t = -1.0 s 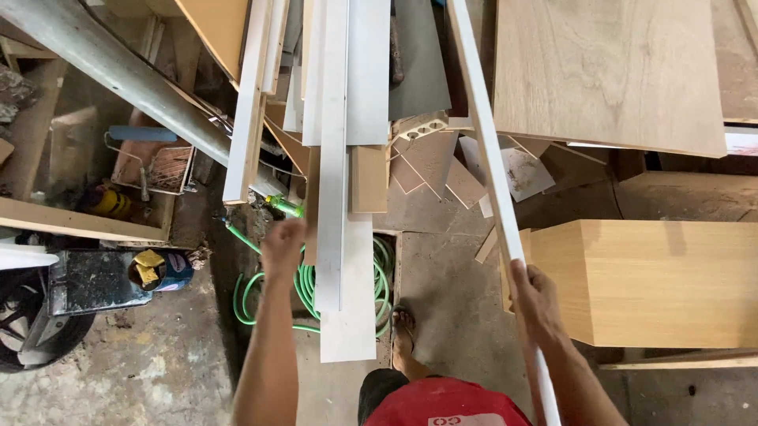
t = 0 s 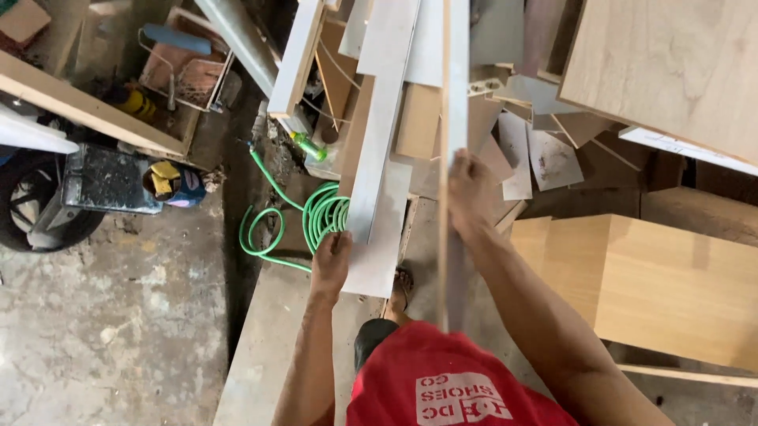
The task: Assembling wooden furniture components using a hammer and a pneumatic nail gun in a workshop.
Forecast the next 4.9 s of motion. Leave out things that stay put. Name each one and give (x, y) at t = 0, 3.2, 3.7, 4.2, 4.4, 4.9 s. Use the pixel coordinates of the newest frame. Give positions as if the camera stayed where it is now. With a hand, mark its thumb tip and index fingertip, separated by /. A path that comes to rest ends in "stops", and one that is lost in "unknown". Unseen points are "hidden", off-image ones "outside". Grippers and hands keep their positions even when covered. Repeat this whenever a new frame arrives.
long wooden strip with white edge: (455, 148) outside outside hidden hidden hidden
left hand: (346, 234)/(348, 244) (662, 417)/(639, 404) outside outside outside outside

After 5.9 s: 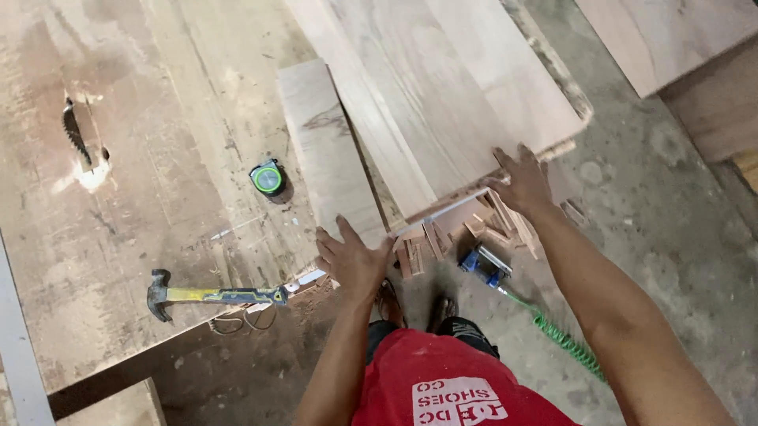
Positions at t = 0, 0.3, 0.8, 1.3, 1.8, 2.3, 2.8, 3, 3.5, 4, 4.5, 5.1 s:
short plywood board with dark grain mark: (332, 160) (330, 151) (421, 143) (504, 140) (490, 142) (495, 142) (489, 143) (491, 144) (486, 146) (494, 141) (513, 140) (323, 250)
medium rectangular plywood panel: (432, 89) (418, 88) (428, 52) (428, 52) (428, 52) (428, 52) (428, 52) (428, 52) (428, 52) (428, 52) (428, 52) hidden
left hand: (394, 240)/(339, 220) (393, 226)/(340, 204) (433, 263)/(402, 223) (449, 191)/(454, 147) (401, 200)/(383, 202) (402, 198)/(384, 201) (401, 199)/(384, 201) (401, 197)/(384, 199) (395, 202)/(380, 202) (405, 189)/(399, 198) (390, 212)/(383, 208) outside
right hand: (484, 183)/(494, 151) (484, 168)/(486, 133) (528, 58)/(515, 51) (579, 109)/(577, 106) (585, 106)/(582, 100) (595, 94)/(586, 97) (593, 98)/(585, 98) (595, 91)/(586, 94) (582, 104)/(578, 100) (586, 102)/(582, 102) (604, 92)/(600, 79) (401, 202)/(400, 173)

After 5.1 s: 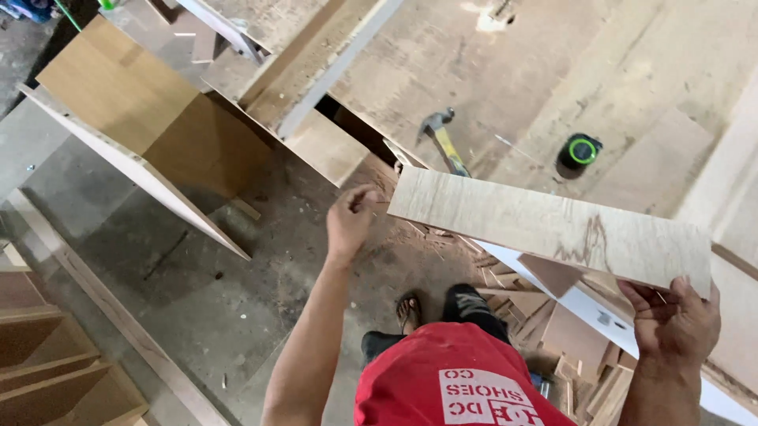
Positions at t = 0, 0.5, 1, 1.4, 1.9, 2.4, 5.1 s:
short plywood board with dark grain mark: (551, 231) (543, 143) (516, 66) (489, 47) (440, 23) (413, 8) (413, 8)
wooden saw fence with crosspiece: (322, 59) (349, 13) (368, 6) outside outside outside hidden
claw hammer with yellow and black handle: (448, 147) (448, 147) (448, 147) (448, 147) (448, 147) (448, 147) outside
left hand: (375, 196)/(376, 190) (328, 79)/(305, 68) (344, 56)/(334, 56) (316, 42)/(303, 39) (279, 12)/(268, 11) (262, 3)/outside unknown
right hand: (677, 284)/(700, 270) (652, 201)/(650, 199) (595, 133)/(634, 127) (561, 115)/(599, 114) (504, 83)/(532, 81) (439, 79)/(462, 67) outside

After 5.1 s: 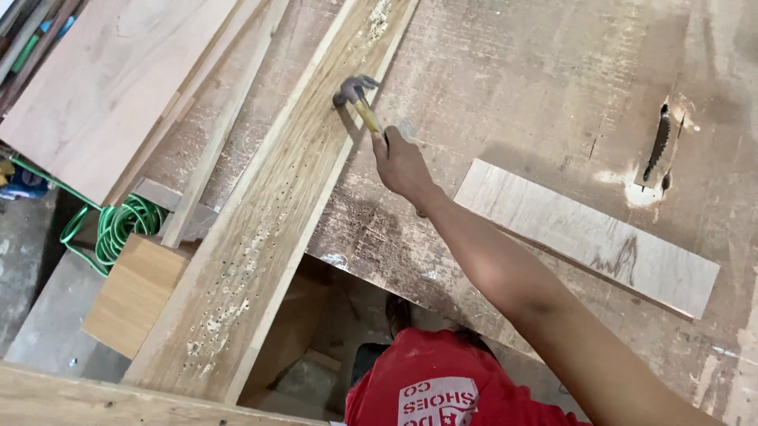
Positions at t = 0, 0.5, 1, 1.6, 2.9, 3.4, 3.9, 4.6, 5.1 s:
short plywood board with dark grain mark: (586, 237) (586, 237) (574, 234) (554, 210) (539, 124) (551, 104) (559, 97) stops
wooden saw fence with crosspiece: hidden (286, 207) (311, 207) (347, 191) (378, 109) (384, 108) (387, 105) (386, 127) (382, 128)
claw hammer with yellow and black handle: (373, 124) (484, 274) (496, 289) stops
right hand: (369, 139)/(377, 152) (477, 286)/(485, 271) (544, 276)/(551, 219) (526, 238)/(523, 195) (507, 160)/(493, 119) (513, 143)/(508, 101) (514, 136)/(513, 93) stops

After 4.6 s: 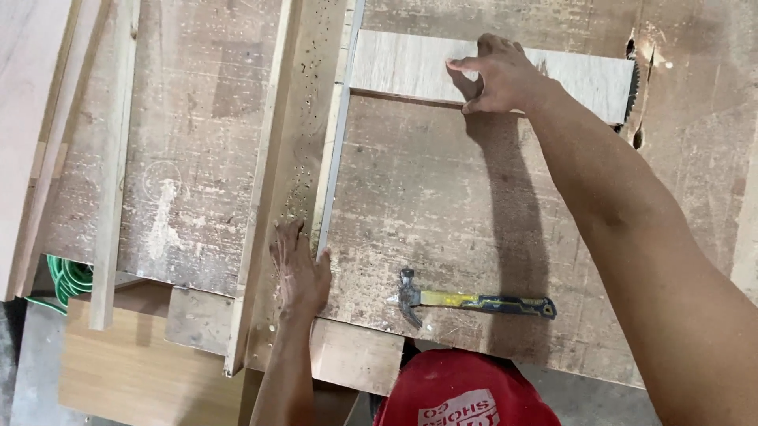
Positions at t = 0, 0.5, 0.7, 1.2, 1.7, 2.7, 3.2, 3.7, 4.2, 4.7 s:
short plywood board with dark grain mark: (491, 77) (497, 71) (504, 70) (495, 143) (495, 143) (472, 86) (476, 85) (481, 85) (481, 83) (502, 89)
wooden saw fence with crosspiece: (304, 136) (302, 137) (305, 122) (280, 211) (287, 230) (297, 171) (296, 163) (299, 153) (299, 153) (314, 97)
left hand: (323, 250)/(316, 243) (324, 246)/(308, 225) (326, 249)/(313, 234) (321, 248)/(307, 219) (325, 250)/(309, 223) (326, 254)/(313, 227) (325, 252)/(314, 233) (325, 252)/(310, 223) (329, 252)/(313, 237) (330, 252)/(305, 222)
right hand: (464, 113)/(448, 62) (467, 109)/(453, 60) (464, 112)/(452, 61) (473, 170)/(464, 143) (478, 298)/(494, 279) (462, 127)/(484, 53) (478, 122)/(475, 65) (479, 123)/(478, 66) (453, 257)/(465, 233) (445, 135)/(464, 67)

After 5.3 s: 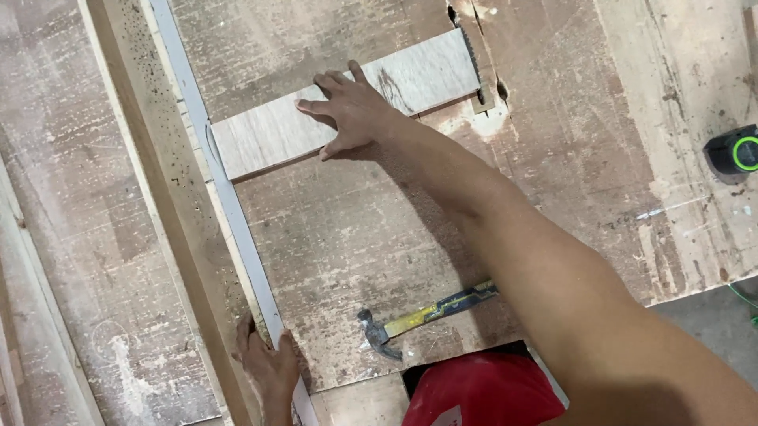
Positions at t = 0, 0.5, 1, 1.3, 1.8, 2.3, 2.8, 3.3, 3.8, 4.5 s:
short plywood board with dark grain mark: (346, 104) (347, 103) (342, 106) (332, 122) stops
wooden saw fence with crosspiece: (192, 195) (211, 242) (215, 247) (242, 312) (246, 314) (227, 271) stops
claw hammer with yellow and black handle: (424, 315) (424, 315) (424, 315) (424, 315) (425, 310) (272, 361) (267, 340) (214, 239) (198, 180) (233, 237)
left hand: (284, 334)/(266, 324) (287, 334)/(271, 320) (284, 331)/(268, 315) (285, 324)/(263, 311) (290, 330)/(267, 320) (295, 374)/(251, 378) (290, 381)/(253, 380) (293, 375)/(254, 378) (296, 368)/(252, 372) (296, 374)/(254, 375)
right hand: (322, 162)/(297, 104) (320, 161)/(296, 106) (318, 163)/(293, 109) (345, 229)/(341, 192) (457, 317)/(448, 294) (303, 371)/(276, 355) (305, 350)/(270, 344) (246, 268)/(211, 246) (228, 202)/(189, 182) (270, 200)/(246, 155)

